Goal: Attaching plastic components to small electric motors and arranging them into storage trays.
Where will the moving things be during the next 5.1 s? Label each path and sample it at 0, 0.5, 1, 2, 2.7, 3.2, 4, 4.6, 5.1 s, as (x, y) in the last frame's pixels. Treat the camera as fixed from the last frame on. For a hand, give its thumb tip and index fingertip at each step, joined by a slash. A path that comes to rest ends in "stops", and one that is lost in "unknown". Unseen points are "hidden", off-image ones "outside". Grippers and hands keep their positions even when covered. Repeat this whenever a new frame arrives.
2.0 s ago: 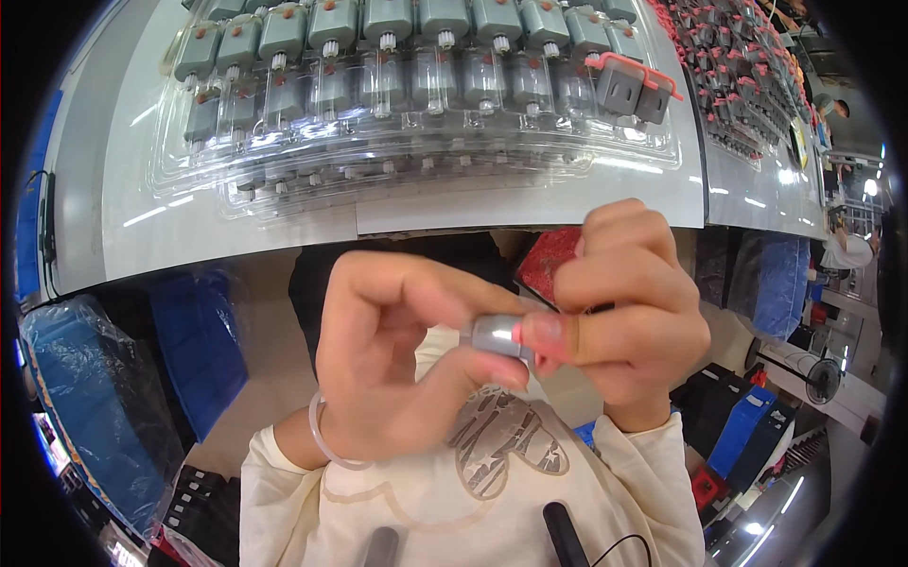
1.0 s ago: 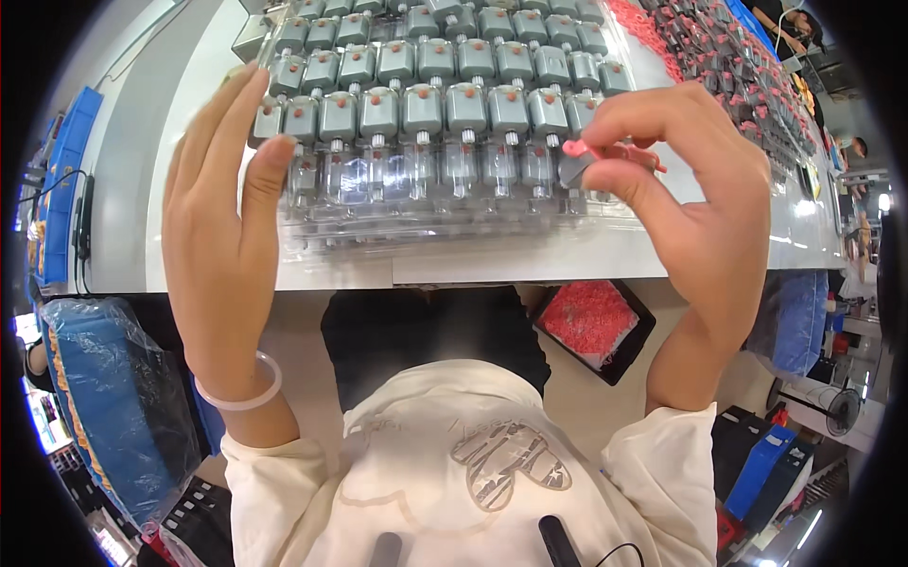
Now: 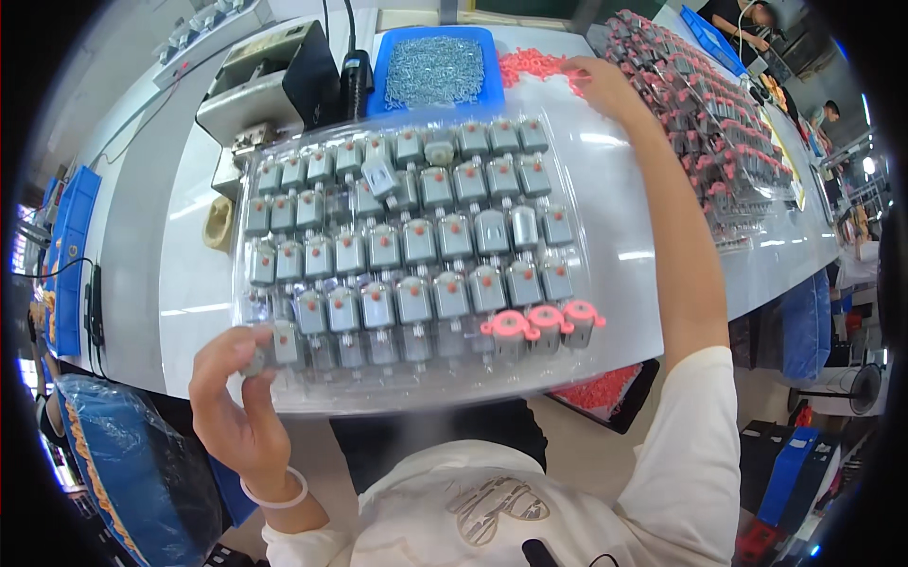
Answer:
small silver motor: (255, 354) (250, 378) (199, 357) (394, 483) (410, 460) (426, 471) (431, 474) (441, 458) (488, 404)
pink plastic motor cap: hidden hidden (635, 83) (420, 473) (444, 449) (462, 446) (462, 457) (474, 449) (537, 373)
small silver motor: (285, 342) (283, 364) (242, 351) (272, 392) stops
left hand: (250, 363)/(238, 349) (259, 386)/(231, 370) (221, 356)/(194, 328) (404, 497)/(391, 462) (408, 472)/(404, 435) (414, 478)/(411, 442) (422, 481)/(427, 452) (446, 473)/(434, 428) (276, 416)/(245, 372)
right hand: (572, 80)/(562, 68) (556, 97)/(553, 88) (641, 76)/(625, 68) (399, 538)/(395, 484) (435, 475)/(425, 466) (433, 480)/(435, 470) (441, 498)/(436, 468) (454, 492)/(448, 451) (496, 418)/(506, 365)

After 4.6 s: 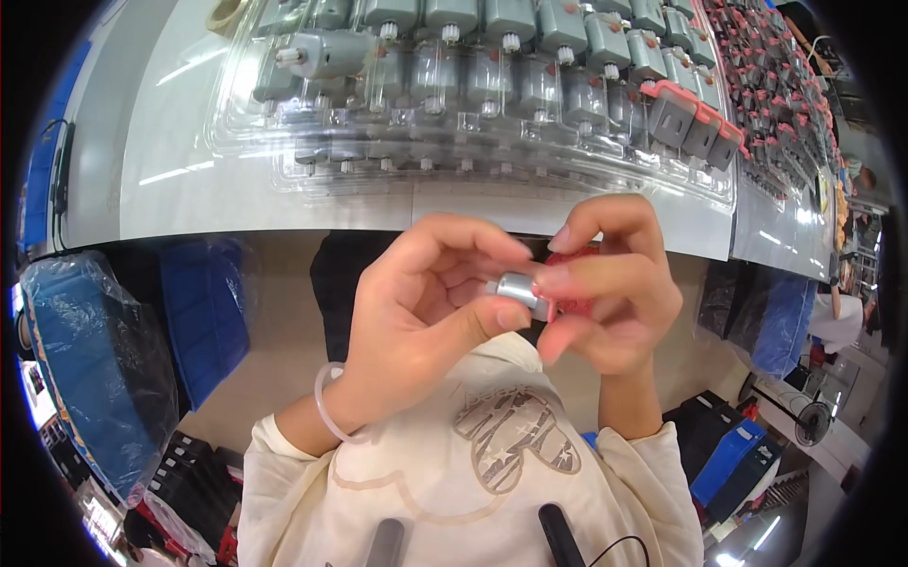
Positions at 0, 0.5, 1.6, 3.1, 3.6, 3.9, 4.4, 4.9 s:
small silver motor: (519, 293) (684, 176) (623, 125) stops
pink plastic motor cap: (546, 296) (701, 177) (587, 113) stops
small silver motor: (329, 55) (329, 55) (321, 379) (450, 343) (522, 333) (511, 331) (522, 333) (540, 340)
pink plastic motor cap: hidden hidden hidden (715, 25) (567, 329) (542, 343) (554, 334) (564, 337)
left hand: (522, 320)/(514, 245) (279, 111)/(251, 35) (328, 420)/(313, 327) (470, 381)/(454, 305) (516, 362)/(527, 297) (512, 371)/(515, 305) (529, 369)/(527, 308) (541, 362)/(540, 318)
right hand: (533, 352)/(544, 277) (680, 206)/(720, 125) (683, 15)/(686, 9) (728, 27)/(722, 13) (583, 361)/(569, 377) (540, 366)/(556, 327) (541, 373)/(565, 310) (557, 332)/(582, 322)

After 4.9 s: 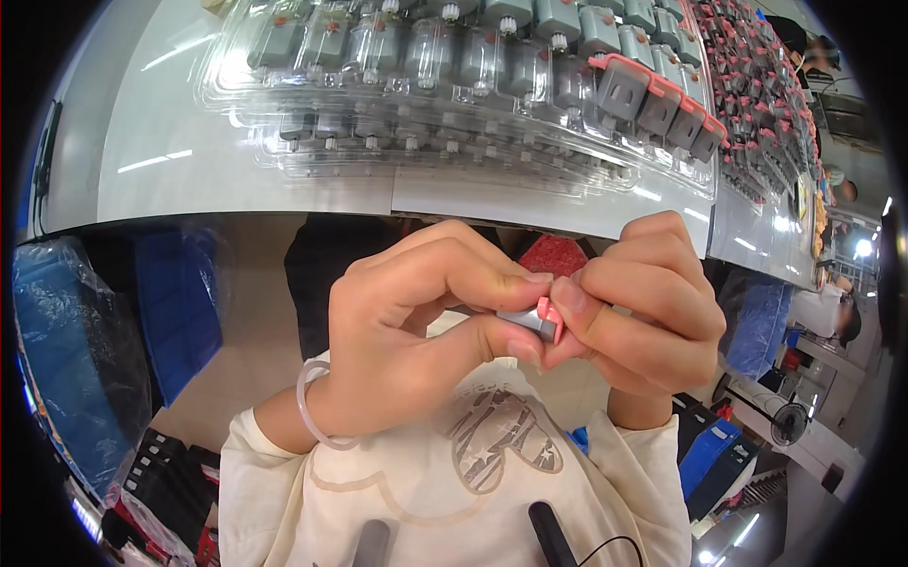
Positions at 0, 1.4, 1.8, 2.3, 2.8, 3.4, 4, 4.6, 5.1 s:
small silver motor: (525, 322) (561, 105) (528, 102) stops
pink plastic motor cap: (550, 318) (562, 72) (534, 73) stops
small silver motor: hidden hidden (355, 4) (369, 322) (463, 303) (512, 304) (513, 314) (511, 317) (500, 291)
pink plastic motor cap: hidden hidden hidden hidden (771, 205) (550, 317) (536, 306) (537, 316) (531, 288)
left hand: (526, 344)/(527, 296) outside (412, 40)/outside (319, 372)/(370, 224) (469, 328)/(477, 245) (525, 345)/(518, 266) (520, 353)/(485, 257) (543, 356)/(456, 295) (521, 347)/(451, 246)
right hand: (544, 312)/(570, 300) (656, 106)/(660, 66) (709, 55)/(706, 46) (668, 37)/(670, 38) (799, 203)/(780, 201) (593, 325)/(575, 321) (544, 363)/(557, 294) (533, 375)/(543, 317) (521, 364)/(531, 257)

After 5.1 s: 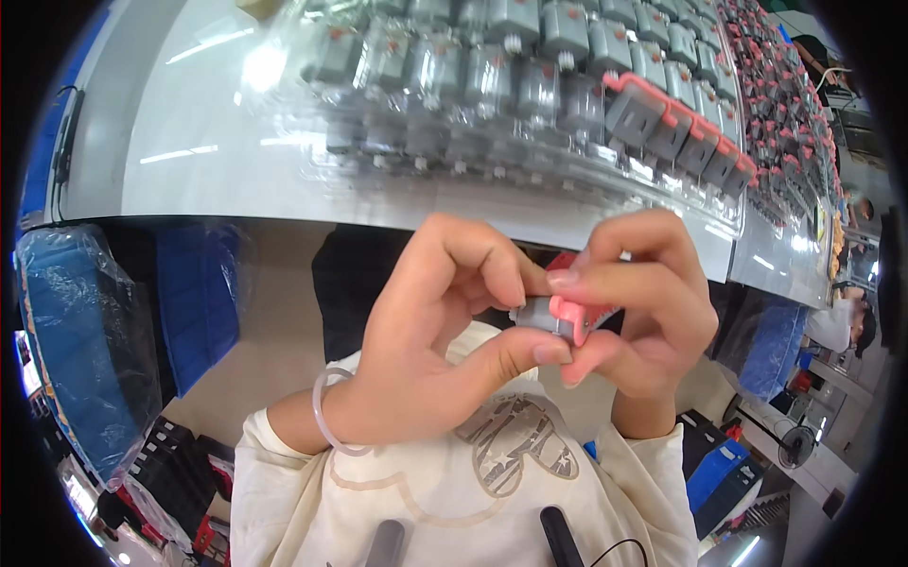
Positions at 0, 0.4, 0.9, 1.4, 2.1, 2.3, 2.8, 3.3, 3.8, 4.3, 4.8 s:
small silver motor: (541, 318) (644, 125) (560, 113) (532, 119) stops
pink plastic motor cap: (570, 316) (658, 94) (559, 72) (538, 87) stops
small silver motor: hidden hidden hidden outside (463, 300) (483, 346) (564, 319) (543, 342) (558, 333) (570, 321) (525, 84)
pink plastic motor cap: hidden hidden hidden hidden (701, 70) (744, 81) (717, 149) (576, 350) (582, 339) (601, 336) (515, 60)
left hand: (561, 373)/(503, 276) (395, 27)/outside (504, 71)/outside outside (497, 380)/(526, 354) (498, 373)/(525, 314) (566, 355)/(584, 280) (547, 380)/(562, 313) (607, 376)/(543, 267) (550, 398)/(531, 233) (152, 166)/(210, 37)
right hand: (561, 389)/(575, 290) (699, 175)/(719, 100) (622, 131)/(622, 77) (770, 87)/(765, 71) (709, 74)/(712, 72) (742, 83)/(742, 85) (622, 366)/(644, 348) (557, 414)/(594, 342) (579, 396)/(595, 346) (579, 398)/(622, 277) (567, 95)/(571, 57)

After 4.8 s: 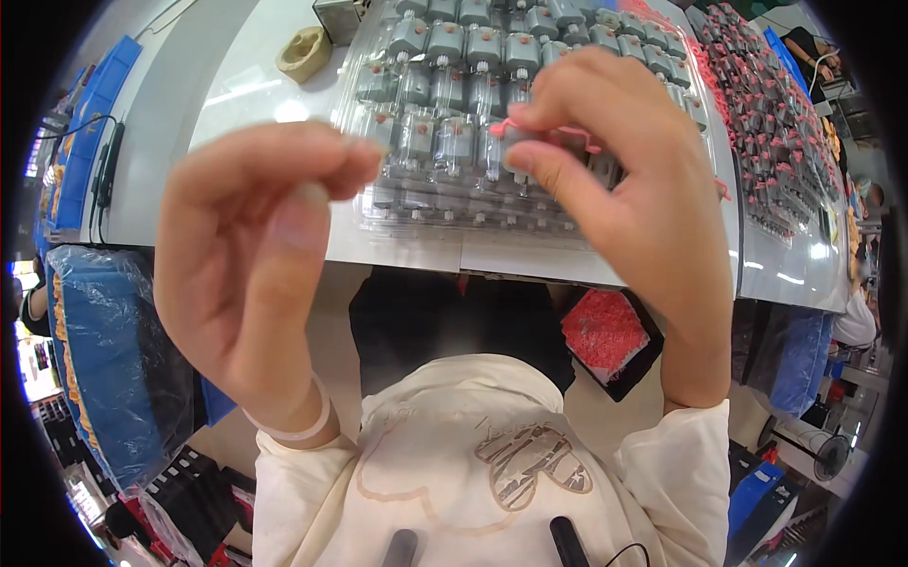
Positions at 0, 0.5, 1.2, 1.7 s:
small silver motor: (519, 147) (504, 153) (483, 161) (483, 161)
pink plastic motor cap: (511, 128) (495, 132) (473, 138) (473, 138)
small silver motor: hidden hidden (495, 29) (557, 465)
pink plastic motor cap: (700, 102) (700, 102) (694, 107) (758, 195)
left hand: (292, 207)/(320, 135) (576, 98)/(553, 75) (557, 42)/(538, 12) (565, 465)/(595, 432)
right hand: (548, 154)/(546, 126) (788, 178)/(776, 154) (690, 108)/(686, 98) (759, 199)/(760, 189)

